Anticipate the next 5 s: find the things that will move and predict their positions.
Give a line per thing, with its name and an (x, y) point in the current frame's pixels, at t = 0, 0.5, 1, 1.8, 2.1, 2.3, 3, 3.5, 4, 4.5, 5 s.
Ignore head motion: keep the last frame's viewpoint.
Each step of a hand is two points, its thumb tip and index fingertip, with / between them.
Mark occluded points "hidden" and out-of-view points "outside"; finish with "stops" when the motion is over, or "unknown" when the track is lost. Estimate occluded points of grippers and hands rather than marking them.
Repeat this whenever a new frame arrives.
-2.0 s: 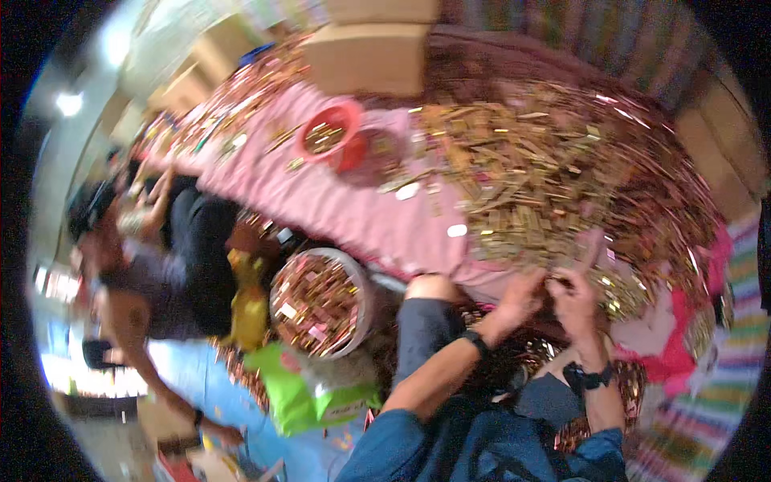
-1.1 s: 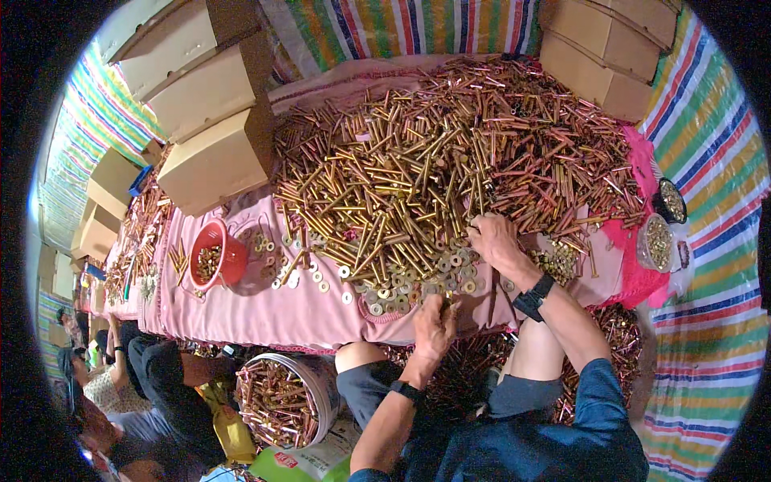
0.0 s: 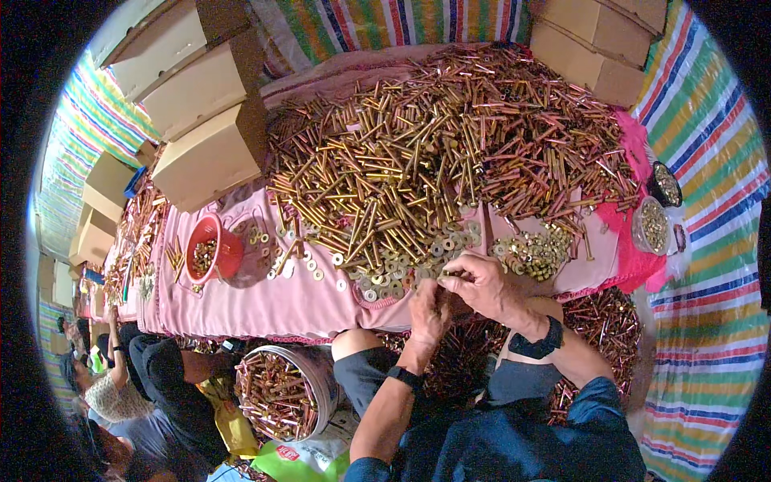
brass anchor bolt: (441, 287) (442, 286) (442, 285) (440, 290) (443, 290) (444, 289) (456, 292) (454, 291) (457, 287) (451, 289) (474, 312)
left hand: (444, 293)/(439, 289) (446, 294)/(438, 292) (445, 295)/(440, 288) (445, 298)/(441, 286) (445, 298)/(440, 290) (446, 298)/(440, 291) (456, 293)/(451, 285) (454, 293)/(450, 285) (457, 292)/(452, 284) (452, 293)/(448, 285) (469, 316)/(461, 302)
right hand: (445, 279)/(447, 269) (453, 280)/(443, 269) (454, 280)/(444, 272) (443, 290)/(445, 273) (439, 284)/(451, 272) (440, 285)/(448, 275) (466, 224)/(470, 222) (454, 204)/(461, 201) (464, 206)/(471, 206) (495, 237)/(503, 233) (466, 211)/(470, 207)

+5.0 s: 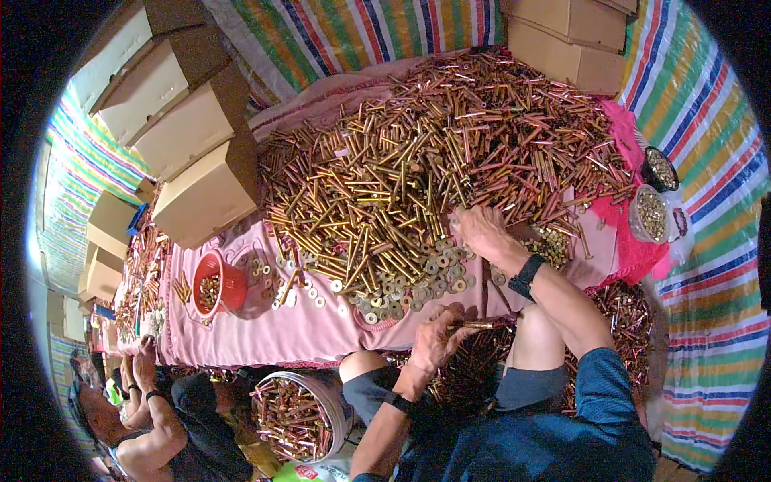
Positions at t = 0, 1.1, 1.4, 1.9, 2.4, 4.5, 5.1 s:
brass anchor bolt: (475, 324) (478, 312) (476, 312) (481, 345) hidden hidden hidden
metal anchor sleeve: hidden hidden hidden hidden hidden (501, 256) (458, 279)
left hand: (470, 329)/(461, 315) (473, 322)/(460, 313) (471, 322)/(458, 316) (472, 324)/(461, 320) (447, 291)/(452, 291) (452, 301)/(451, 296) (458, 302)/(455, 298)
right hand: (458, 225)/(462, 219) (475, 229)/(478, 226) (464, 233)/(471, 227) (451, 221)/(468, 224) (462, 296)/(468, 296) (505, 254)/(504, 248) (456, 286)/(456, 274)

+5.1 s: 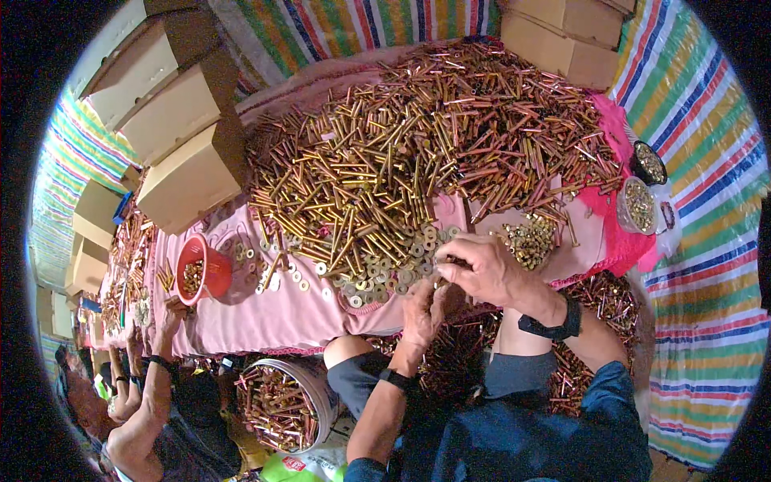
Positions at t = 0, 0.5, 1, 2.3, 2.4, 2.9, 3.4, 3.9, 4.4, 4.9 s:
brass anchor bolt: (436, 280) (419, 285) (426, 285) (424, 284) (433, 281) (433, 285) (431, 293) (431, 294) (431, 296) (452, 296)
left hand: (443, 287)/(440, 283) (433, 286)/(423, 269) (433, 286)/(428, 288) (438, 298)/(432, 287) (438, 298)/(432, 286) (438, 295)/(432, 287) (435, 301)/(434, 288) (436, 304)/(434, 287) (434, 304)/(434, 291) (457, 301)/(449, 291)
right hand: (442, 269)/(442, 257) (466, 253)/(469, 242) (472, 242)/(477, 236) (442, 275)/(430, 263) (438, 276)/(428, 264) (438, 277)/(436, 265) (432, 289)/(433, 278) (430, 291)/(431, 279) (429, 288)/(433, 277) (476, 226)/(475, 220)

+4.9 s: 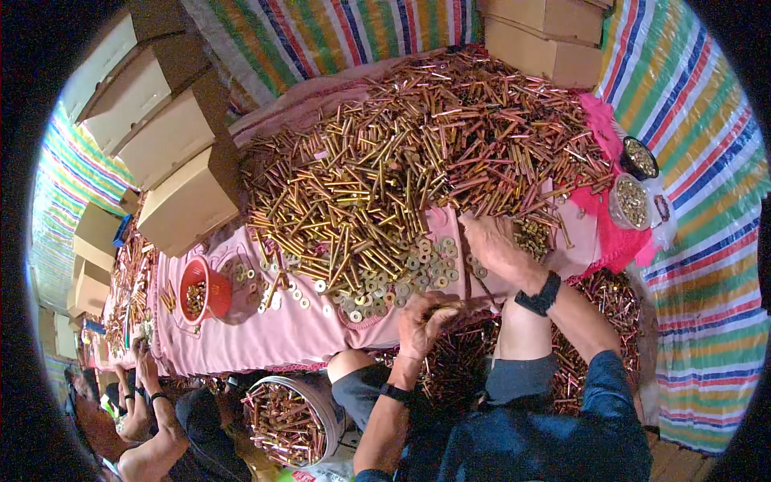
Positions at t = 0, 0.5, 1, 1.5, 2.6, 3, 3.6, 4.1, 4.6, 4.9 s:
brass anchor bolt: hidden hidden hidden (401, 284) (423, 291) (422, 297) (424, 292) (426, 292) (415, 298) (411, 299)
metal anchor sleeve: hidden hidden hidden hidden (459, 257) (442, 253) (418, 270) (421, 272) hidden hidden
left hand: (453, 311)/(445, 301) (438, 301)/(434, 298) (434, 300)/(431, 298) (417, 289)/(422, 287) (428, 299)/(424, 296) (428, 301)/(424, 297) (430, 300)/(425, 298) (429, 302)/(427, 290) (428, 299)/(421, 295) (421, 294)/(419, 298)
right hand: (468, 235)/(466, 229) (457, 236)/(460, 224) (418, 231)/(429, 231) (439, 291)/(444, 282) (442, 269)/(449, 278) (438, 252)/(434, 263) (421, 258)/(403, 255) (420, 262)/(404, 254) (441, 286)/(441, 271) (489, 243)/(493, 243)

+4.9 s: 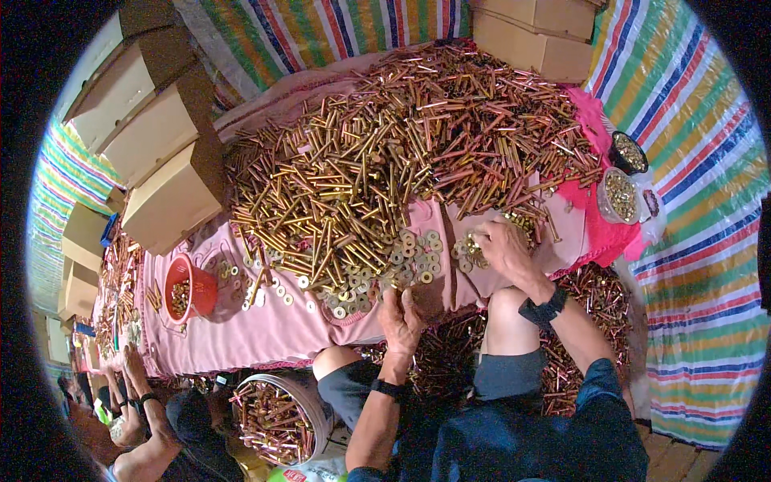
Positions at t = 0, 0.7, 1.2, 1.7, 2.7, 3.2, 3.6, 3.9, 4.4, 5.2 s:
small brass nut: hidden hidden (459, 245) (439, 265) (402, 280) hidden hidden hidden (404, 284) (413, 291)
left hand: (409, 288)/(407, 292) (413, 292)/(407, 285) (413, 290)/(409, 293) (414, 292)/(409, 295) (416, 301)/(412, 293) (410, 299)/(409, 286) (413, 298)/(410, 294) (419, 297)/(415, 293) (417, 304)/(415, 292) (418, 308)/(416, 292)
right hand: (478, 237)/(482, 237) (451, 243)/(457, 239) (462, 246)/(462, 245) (439, 274)/(441, 266) (415, 282)/(400, 274) (414, 287)/(406, 285) (409, 284)/(402, 280) (417, 287)/(409, 284) (407, 290)/(404, 272) (404, 295)/(420, 284)

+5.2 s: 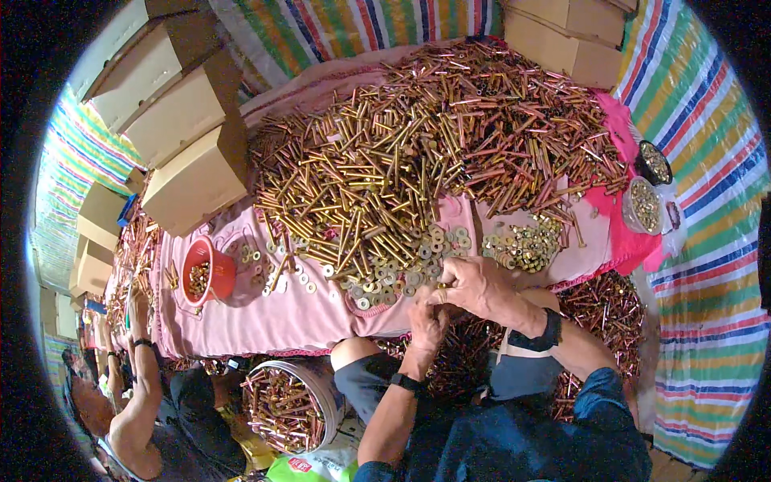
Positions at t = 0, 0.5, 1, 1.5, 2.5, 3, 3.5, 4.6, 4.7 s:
brass anchor bolt: (438, 293) (456, 305) hidden hidden hidden hidden hidden hidden hidden
brass anchor bolt: hidden hidden (408, 275) (427, 281) (436, 286) (434, 287) (440, 278) stops
metal anchor sleeve: hidden hidden hidden hidden hidden (465, 245) (441, 256) (446, 255) (440, 263)
left hand: (443, 303)/(442, 287) (465, 313)/(459, 301) (417, 277)/(426, 282) (439, 282)/(437, 281) (446, 286)/(439, 280) (446, 287)/(441, 277) stops
right hand: (432, 289)/(448, 279) (412, 265)/(428, 260) (437, 296)/(446, 292) (456, 279)/(455, 273) (493, 221)/(492, 220) (470, 232)/(469, 232) (439, 267)/(441, 236) (451, 267)/(454, 228) (446, 274)/(442, 242)

